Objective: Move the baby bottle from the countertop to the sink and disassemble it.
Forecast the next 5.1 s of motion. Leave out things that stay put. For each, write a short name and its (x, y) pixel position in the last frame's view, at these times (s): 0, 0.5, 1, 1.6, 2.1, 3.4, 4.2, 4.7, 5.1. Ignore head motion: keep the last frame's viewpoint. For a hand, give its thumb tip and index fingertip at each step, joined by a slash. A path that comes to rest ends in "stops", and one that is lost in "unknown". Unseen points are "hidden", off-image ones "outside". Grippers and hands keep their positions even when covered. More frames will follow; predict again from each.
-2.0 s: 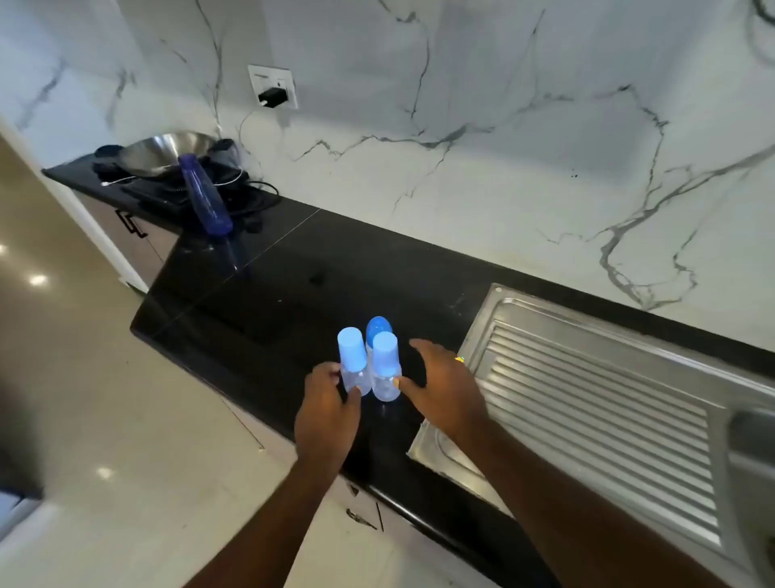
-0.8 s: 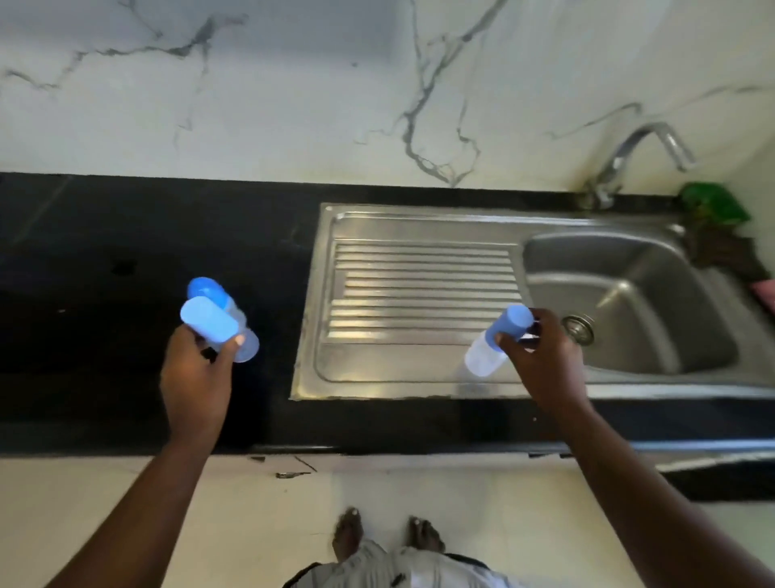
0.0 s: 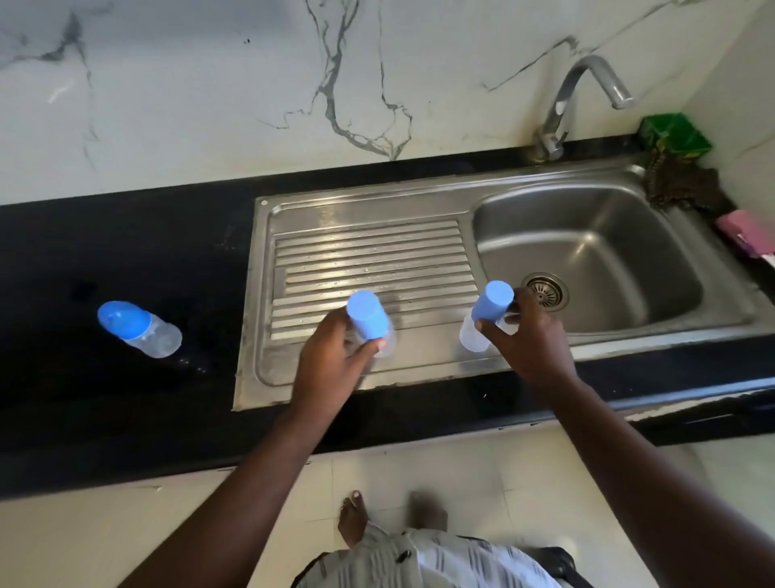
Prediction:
small clear baby bottle with blue print: (154, 336) (154, 336) (154, 336) (154, 336) (270, 341) (565, 270) (619, 248) (563, 263) (545, 273)
tall baby bottle with light blue cap: (372, 323) (431, 321) stops
dark blue domed bottle cap: (120, 319) (120, 319) (120, 319) (120, 319) (248, 314) (614, 234) (696, 217) (649, 232) (597, 290)
bright blue bottle screw ring: hidden hidden hidden hidden hidden (589, 254) (658, 230) (584, 234) (567, 251)
clear silicone bottle nipple: hidden hidden hidden hidden hidden hidden hidden (587, 216) (573, 237)
left hand: (383, 343)/(364, 317) (437, 339)/(422, 314) (386, 345)/(376, 321) (169, 349)/(90, 339) (279, 335)/(258, 316) (630, 270)/(583, 241) (691, 240)/(649, 233) (608, 244)/(584, 241) (586, 264)/(555, 257)
right hand: (479, 324)/(505, 299) (501, 338)/(517, 310) (476, 340)/(489, 350) (219, 353)/(221, 354) (305, 342)/(309, 322) (607, 191)/(617, 229) (668, 192)/(666, 216) (627, 254)/(618, 233) (592, 304)/(582, 289)

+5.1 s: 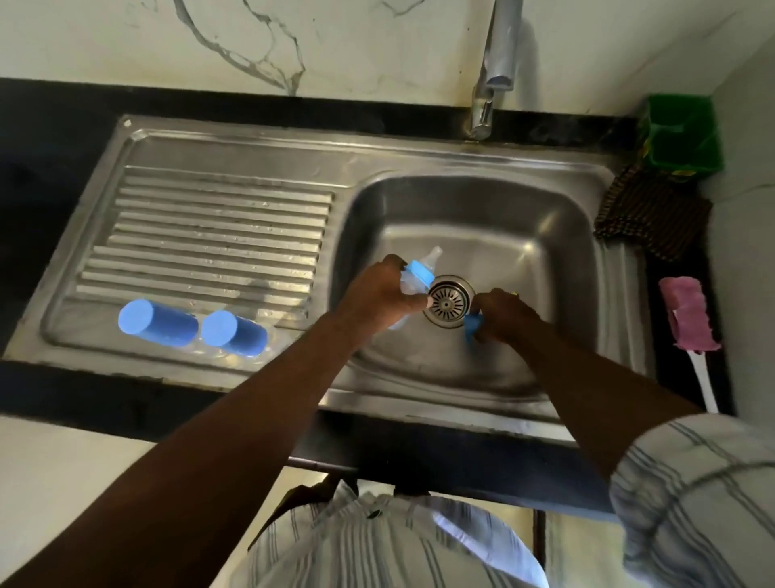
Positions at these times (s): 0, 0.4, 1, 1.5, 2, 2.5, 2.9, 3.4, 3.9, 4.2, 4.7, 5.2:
small clear baby bottle with blue print: (408, 289) (410, 295) (413, 297) (444, 294) (450, 298) (447, 290) (450, 286) (426, 288) (408, 333) (408, 331) (427, 330) (458, 329)
bright blue bottle screw ring: (419, 274) (422, 285) (431, 294) (467, 301) (479, 302) (486, 295) (487, 289) (487, 292) (485, 313) (490, 310) (490, 295) (463, 280)
clear silicone bottle nipple: (432, 257) (439, 272) (451, 284) (472, 293) (497, 303) (508, 300) (507, 296) (506, 297) (501, 317) (506, 317) (501, 303) (471, 292)
left hand: (430, 299)/(407, 277) (427, 314)/(410, 281) (428, 324)/(414, 277) (449, 326)/(456, 275) (446, 324)/(457, 284) (455, 306)/(458, 247) (442, 320)/(456, 250) (429, 259)/(407, 269) (419, 313)/(408, 303) (420, 309)/(406, 295) (490, 292)/(490, 300) (467, 289)/(473, 274)
right hand: (470, 336)/(474, 314) (483, 344)/(478, 317) (493, 254)/(484, 271) (454, 306)/(466, 291) (463, 320)/(478, 302) (469, 323)/(481, 281) (473, 314)/(484, 279) (475, 315)/(484, 280) (473, 328)/(484, 297) (476, 326)/(487, 296) (473, 311)/(489, 284) (491, 299)/(480, 270)

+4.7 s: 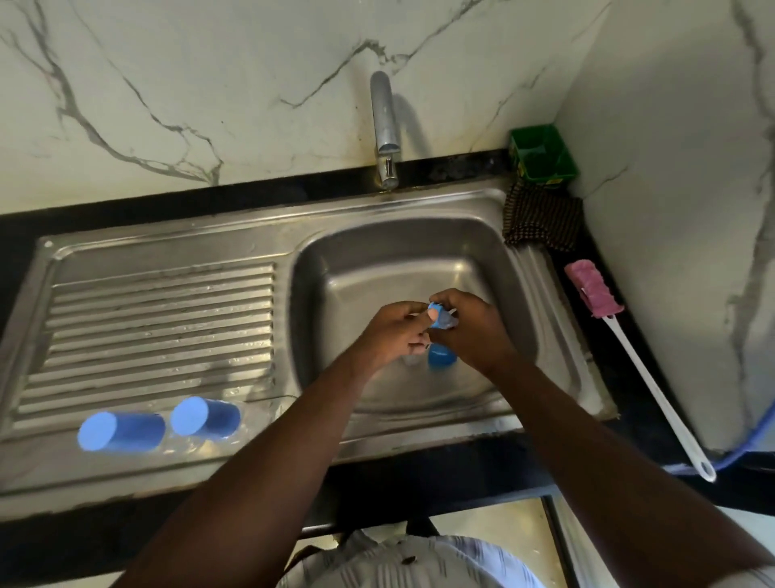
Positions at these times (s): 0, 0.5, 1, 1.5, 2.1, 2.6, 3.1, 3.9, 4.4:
small clear baby bottle with blue print: (396, 353) (416, 335) stops
bright blue bottle screw ring: (436, 315) (408, 309) (414, 304) (424, 304) (410, 321) (402, 326) (405, 321) (398, 322) (398, 320)
clear silicone bottle nipple: (447, 320) (417, 317) (417, 321) (423, 318) (412, 335) (408, 328) (412, 321) (407, 319) (398, 319)
left hand: (434, 313)/(437, 320) (412, 315)/(414, 301) (420, 315)/(419, 300) (426, 313)/(425, 301) (405, 324)/(407, 323) (399, 315)/(402, 326) (407, 316)/(405, 317) stops
right hand: (425, 333)/(432, 306) (435, 319)/(419, 296) (412, 316)/(416, 302) (428, 312)/(426, 298) (409, 338)/(399, 321) (403, 335)/(392, 322) (405, 325)/(404, 310) (401, 318)/(396, 299) (403, 317)/(404, 293)

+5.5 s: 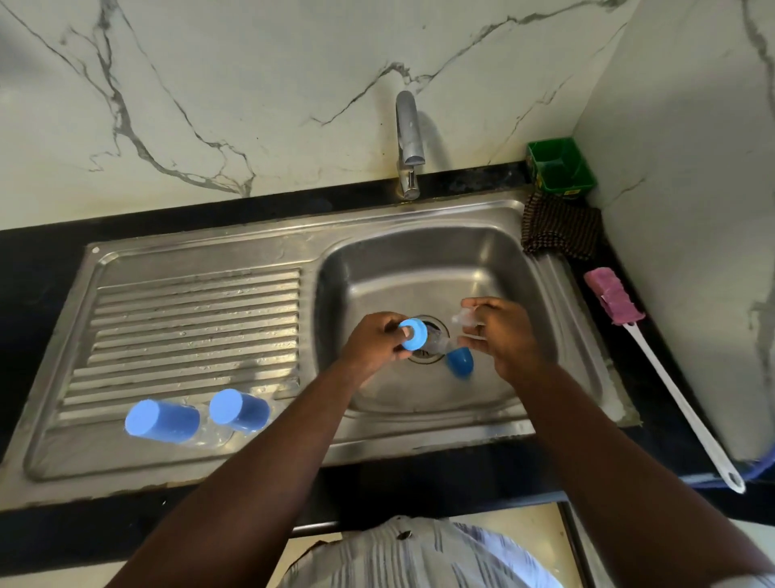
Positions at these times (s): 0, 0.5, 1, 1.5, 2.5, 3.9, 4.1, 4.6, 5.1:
medium clear baby bottle: (271, 417) (271, 417) (271, 417) (271, 417) (264, 428) (396, 319) (389, 318) (389, 331) (413, 309)
bright blue bottle screw ring: (412, 333) (417, 360) stops
clear silicone bottle nipple: (465, 319) (444, 335) (400, 336) hidden hidden hidden hidden hidden hidden
light blue flat-topped bottle cap: (236, 409) (236, 409) (236, 409) (236, 409) (233, 408) (460, 299) (462, 302) (467, 335) (473, 342)
light blue bottle screw ring: hidden hidden hidden hidden hidden (408, 307) (394, 307) (401, 319) (438, 308)
clear silicone bottle nipple: hidden hidden hidden hidden hidden (420, 295) (402, 293) (410, 308) (428, 311)
left hand: (408, 334)/(413, 330) (422, 355)/(402, 354) (371, 349)/(374, 345) (377, 312)/(382, 314) (230, 328)/(238, 325) (431, 326)/(413, 309) (398, 336)/(390, 313) (406, 348)/(392, 325) (423, 327)/(422, 277)
right hand: (476, 317)/(461, 307) (446, 325)/(446, 325) (403, 327)/(402, 330) (403, 303)/(394, 306) (226, 433)/(229, 388) (454, 263)/(453, 293) (457, 307)/(457, 300) (457, 335)/(473, 333) (428, 307)/(432, 307)

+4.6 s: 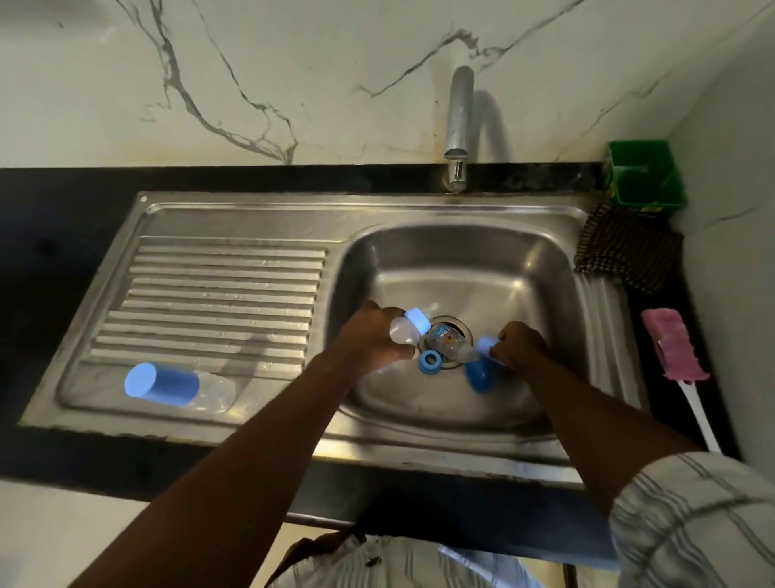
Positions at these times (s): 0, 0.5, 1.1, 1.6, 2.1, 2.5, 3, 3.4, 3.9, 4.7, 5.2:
medium clear baby bottle: (403, 331) (433, 314) (421, 328) (438, 302) (437, 306) (407, 353) (422, 381) stops
light blue bottle screw ring: (418, 321) (458, 320) (452, 330) (482, 322) (504, 324) (496, 348) (481, 335) (438, 331) (439, 340) (455, 346) (456, 354)
clear silicone bottle nipple: (430, 312) (446, 322) (473, 339) (500, 331) (520, 332) (512, 355) (495, 342) (443, 337) (437, 347) hidden hidden
left hand: (416, 354)/(408, 325) (437, 338)/(447, 282) (415, 369)/(430, 323) (427, 324)/(437, 279) (425, 279)/(411, 305) (420, 350)/(404, 339) (459, 311)/(455, 329) (436, 320)/(447, 327) (433, 332)/(441, 332) (451, 362)/(456, 352) (458, 365)/(454, 366)
right hand: (478, 347)/(498, 347) (446, 318)/(451, 318) (434, 351)/(445, 336) (462, 337)/(479, 316) (487, 345)/(499, 310) (479, 359)/(494, 333) (466, 348)/(479, 325) (452, 340)/(448, 325) (438, 346)/(436, 337) (468, 356)/(460, 351) (453, 367)/(434, 356)

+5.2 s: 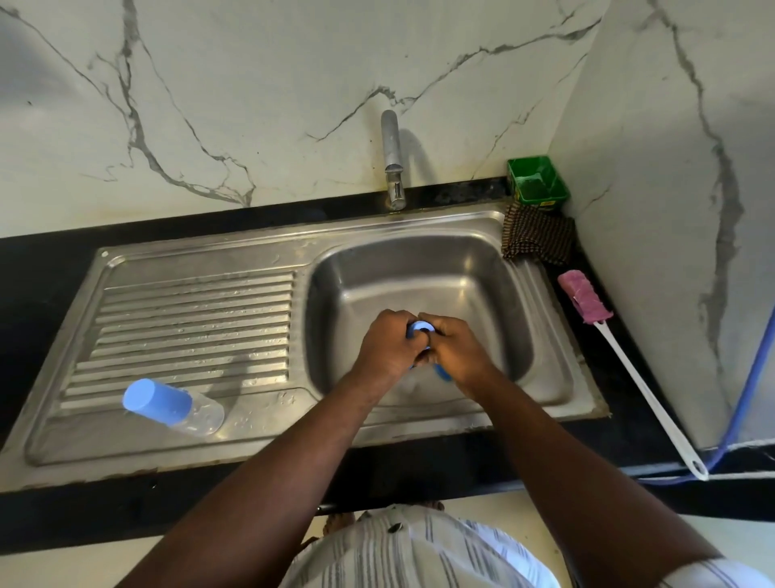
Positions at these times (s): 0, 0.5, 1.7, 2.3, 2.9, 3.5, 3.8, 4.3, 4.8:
tall baby bottle with light blue cap: (174, 407) (174, 407) (174, 407) (174, 407) (174, 407) (174, 407) (174, 407) (174, 407) (202, 368)
light blue bottle screw ring: (421, 331) (413, 347) (366, 345) (383, 342) (413, 353) (423, 367) (423, 367) hidden hidden
clear silicone bottle nipple: hidden hidden (436, 338) (437, 318) (443, 320) hidden hidden hidden hidden
left hand: (425, 336)/(422, 341) (410, 345)/(418, 344) (355, 346)/(366, 341) (389, 337)/(384, 340) (417, 348)/(410, 346) (380, 342)/(387, 341) (354, 343)/(354, 345) (230, 431)/(227, 433) (216, 370)/(199, 360)
right hand: (421, 342)/(404, 336) (409, 353)/(393, 340) (433, 329)/(435, 327) (437, 323)/(432, 313) (448, 315)/(443, 312) (436, 315)/(430, 316) (382, 329)/(376, 335) (161, 402)/(171, 358) (183, 368)/(181, 343)

